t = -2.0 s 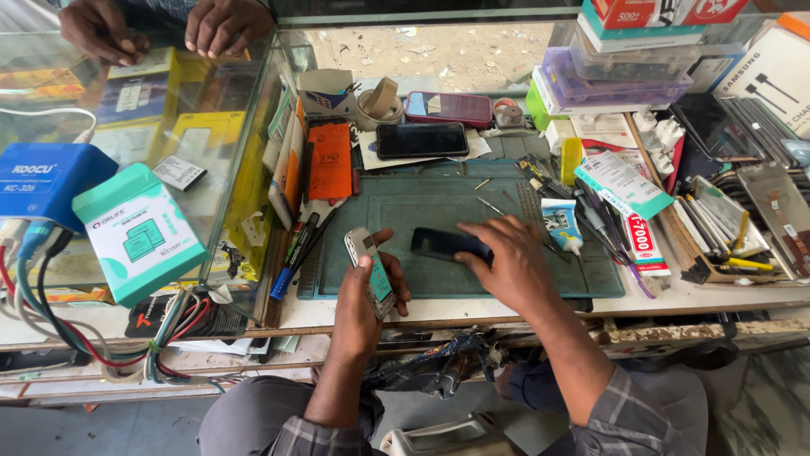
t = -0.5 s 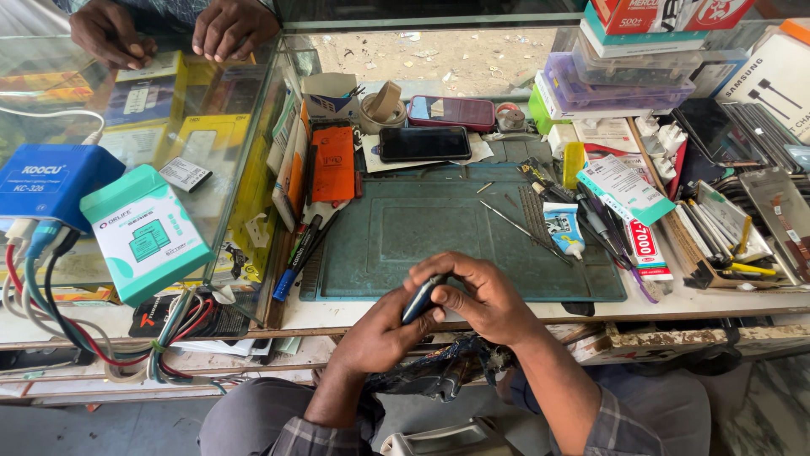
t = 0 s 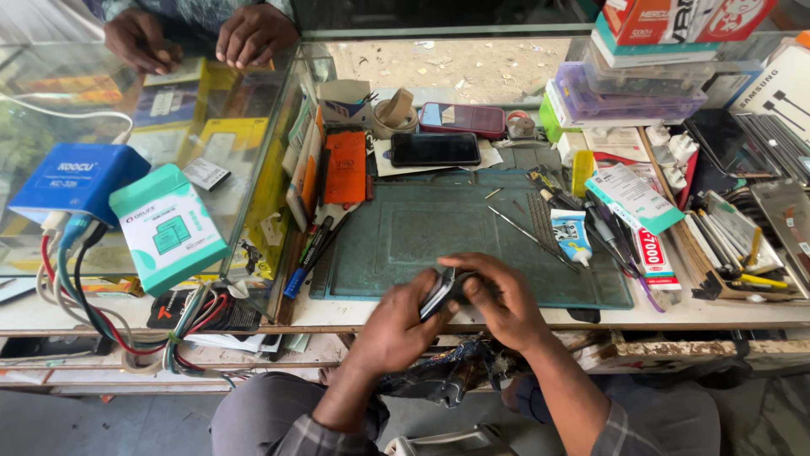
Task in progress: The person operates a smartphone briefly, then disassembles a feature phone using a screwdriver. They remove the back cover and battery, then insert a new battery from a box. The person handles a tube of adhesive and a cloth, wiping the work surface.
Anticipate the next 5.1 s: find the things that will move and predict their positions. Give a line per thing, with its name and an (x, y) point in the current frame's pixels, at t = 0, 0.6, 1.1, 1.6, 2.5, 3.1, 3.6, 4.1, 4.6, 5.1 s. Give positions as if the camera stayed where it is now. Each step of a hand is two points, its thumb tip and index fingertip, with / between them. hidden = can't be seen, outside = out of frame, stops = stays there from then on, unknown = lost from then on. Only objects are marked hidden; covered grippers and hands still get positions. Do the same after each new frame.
small feature phone: (438, 294) (230, 101) (218, 84) (203, 63) stops
small teal and white battery box: (634, 199) (634, 199) (634, 199) (616, 188) (480, 332) (467, 361) (471, 371) (465, 363) (461, 376) (454, 375)
left hand: (458, 302)/(440, 299) (237, 126)/(195, 94) (299, 108)/(253, 66) (486, 375)/(490, 349) (489, 384)/(483, 297) (474, 366)/(460, 361) (470, 361)/(459, 358) (471, 358)/(464, 350) (464, 345)/(445, 355) (452, 339)/(451, 350)
right hand: (460, 286)/(444, 262) (455, 297)/(451, 291) (460, 296)/(457, 292) (618, 219)/(640, 183) (529, 336)/(517, 315) (488, 367)/(485, 361) (490, 369)/(476, 370) (487, 375)/(482, 362) (495, 346)/(491, 335) (531, 324)/(523, 327)

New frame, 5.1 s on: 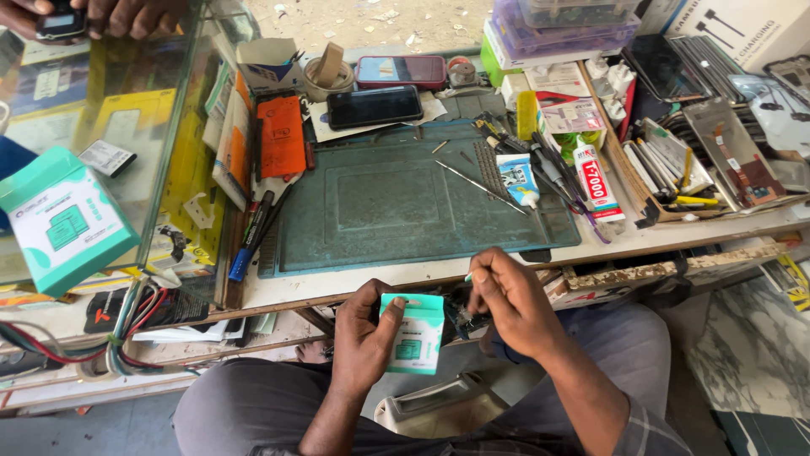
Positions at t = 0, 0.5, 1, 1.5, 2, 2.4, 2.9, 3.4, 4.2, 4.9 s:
small teal and white battery box: (413, 333) (410, 327) (407, 326) (408, 328) (410, 326) (414, 318) (390, 300) (566, 94) (566, 106) (566, 106)
tiny teal cardboard tab: (468, 276) (449, 286) (460, 276) (474, 259) (498, 239) stops
thin metal screwdriver: (480, 186) (480, 186) (480, 186) (480, 186) (480, 186) (480, 186) (480, 186) (480, 186) (475, 187) (464, 202)
left hand: (400, 298)/(400, 309) (391, 297)/(393, 305) (389, 298)/(393, 305) (391, 297)/(394, 305) (391, 297)/(394, 303) (385, 293)/(390, 298) (349, 286)/(352, 288) (389, 293)/(391, 281) (412, 305)/(412, 302) (412, 306)/(411, 306)
right hand: (474, 273)/(470, 277) (455, 295)/(448, 289) (461, 286)/(454, 292) (478, 268)/(464, 257) (509, 240)/(502, 222) (446, 323)/(443, 274) (410, 360)/(414, 266) (540, 140)/(586, 101) (484, 190)/(492, 190) (473, 211)/(480, 207)

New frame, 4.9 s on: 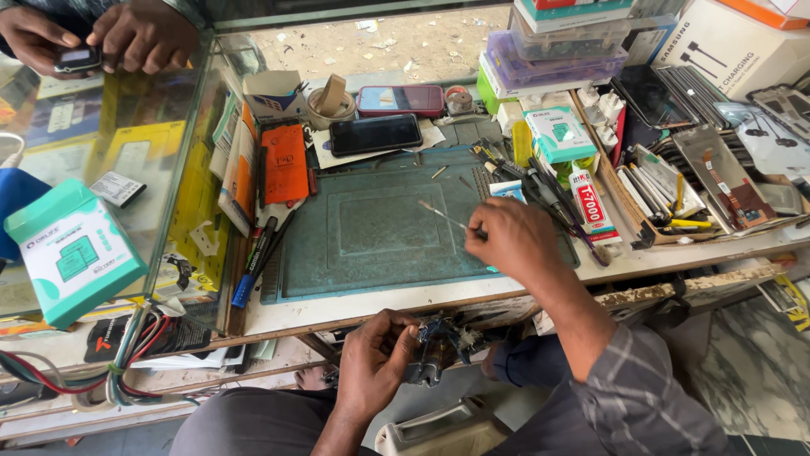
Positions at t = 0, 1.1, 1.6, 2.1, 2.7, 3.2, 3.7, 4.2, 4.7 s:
thin metal screwdriver: (463, 225) (480, 224) hidden hidden hidden hidden hidden hidden hidden
blue and white adhesive tube: (506, 191) (506, 191) (506, 191) (520, 202) (409, 317) (416, 333) (409, 342) (412, 338) (405, 327)
left hand: (414, 329)/(413, 328) (349, 303)/(341, 289) (351, 306)/(343, 292) (354, 309)/(344, 294) (396, 337)/(375, 297) (412, 356)/(403, 342) (421, 355)/(409, 346) (428, 353)/(414, 352) (417, 339)/(416, 347)
right hand: (473, 234)/(478, 230) (493, 231)/(476, 211) (522, 223)/(509, 201) (518, 223)/(529, 202) (429, 329)/(431, 313) (439, 331)/(437, 325) (449, 334)/(444, 329) (453, 325)/(454, 324) (446, 330)/(441, 311)

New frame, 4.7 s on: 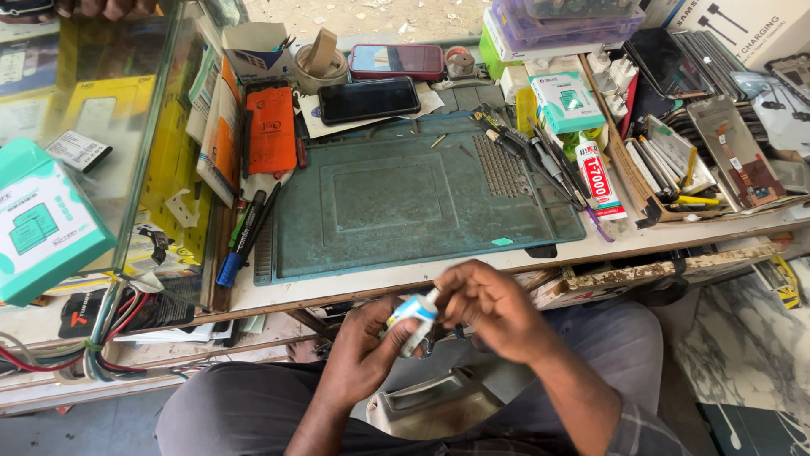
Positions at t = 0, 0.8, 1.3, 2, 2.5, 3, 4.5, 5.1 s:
left hand: (418, 322)/(416, 329) (410, 312)/(407, 312) (415, 318)/(417, 298) (414, 320)/(418, 296) (415, 319)/(415, 300) (414, 316)/(416, 288) (395, 307)/(403, 295) (402, 312)/(401, 299)
right hand: (448, 312)/(443, 293) (424, 323)/(424, 298) (425, 322)/(428, 309) (428, 323)/(443, 310) (427, 326)/(444, 311) (425, 323)/(439, 304) (420, 332)/(416, 301) (515, 207)/(535, 179)

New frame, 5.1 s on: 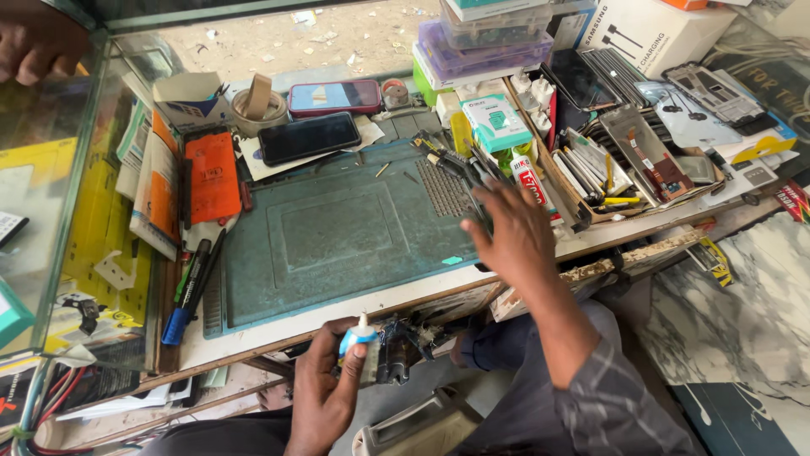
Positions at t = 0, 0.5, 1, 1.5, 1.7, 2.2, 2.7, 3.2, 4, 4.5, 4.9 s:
blue and white adhesive tube: (361, 342) (367, 344) (360, 340) (315, 339) (311, 338) (306, 333) (299, 330) (312, 335) (286, 323) stops
flat orange packet: (213, 177) (213, 177) (213, 177) (213, 177) (202, 171) (164, 181) (179, 160) stops
pale grey cleaning cloth: hidden hidden hidden hidden hidden (185, 229) (185, 229) (169, 230) (187, 199) (266, 143) (278, 202)
thin black pry stick: (209, 261) (209, 261) (209, 261) (209, 261) (209, 261) (209, 261) (209, 261) (183, 290) (200, 285) stops
left hand: (363, 341)/(362, 328) (372, 346)/(364, 335) (365, 340)/(356, 330) (319, 338)/(315, 321) (314, 337)/(310, 321) (310, 331)/(308, 316) (300, 329)/(296, 309) (314, 333)/(310, 316) (288, 317)/(293, 309) stops
right hand: (460, 221)/(475, 192) (447, 227)/(450, 206) (422, 201)/(430, 176) (237, 221)/(239, 200) (223, 195)/(217, 186) (190, 199)/(170, 149) (213, 217)/(210, 208) (221, 272)/(203, 266) (203, 188)/(204, 181) (273, 109)/(261, 100) (293, 223)/(272, 189)

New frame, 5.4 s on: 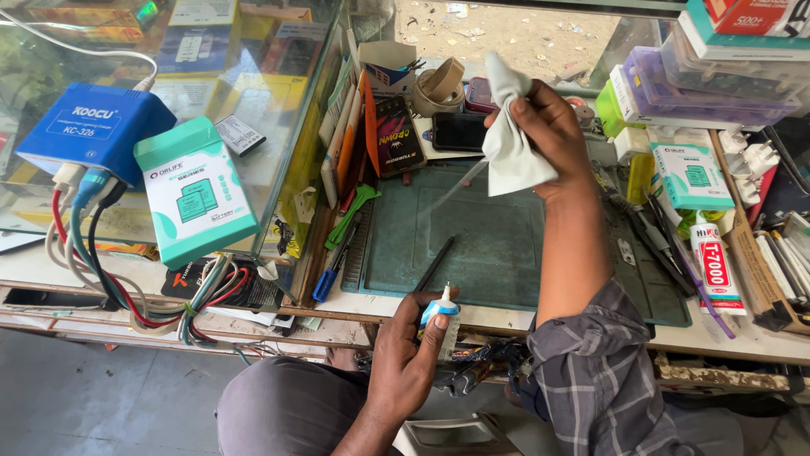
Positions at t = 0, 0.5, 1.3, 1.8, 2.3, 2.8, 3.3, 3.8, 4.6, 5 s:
blue and white adhesive tube: (439, 317) (444, 326) (426, 315) (422, 314) (428, 312) stops
black printed screen protector packet: (396, 136) (396, 136) (396, 136) (396, 136) (396, 136) (390, 129) (376, 122) hidden hidden hidden
pale grey cleaning cloth: (511, 133) (445, 228) (414, 260) (432, 200) (444, 41) (437, 53) stops
clear plastic film: (458, 203) (434, 253) (446, 253) (453, 253) stops
left hand: (444, 311)/(445, 302) (453, 326)/(446, 306) (436, 321)/(429, 299) (433, 316)/(425, 296) (436, 315)/(429, 294) (438, 317)/(430, 295) (438, 312)/(431, 292) stops
right hand: (511, 113)/(504, 95) (439, 194)/(411, 188) (393, 235)/(372, 240) (419, 193)/(415, 182) (438, 145)/(437, 127) (418, 162)/(419, 138) (387, 124)/(377, 98) (408, 140)/(395, 127) (396, 122)/(394, 120) (389, 111)/(395, 111)

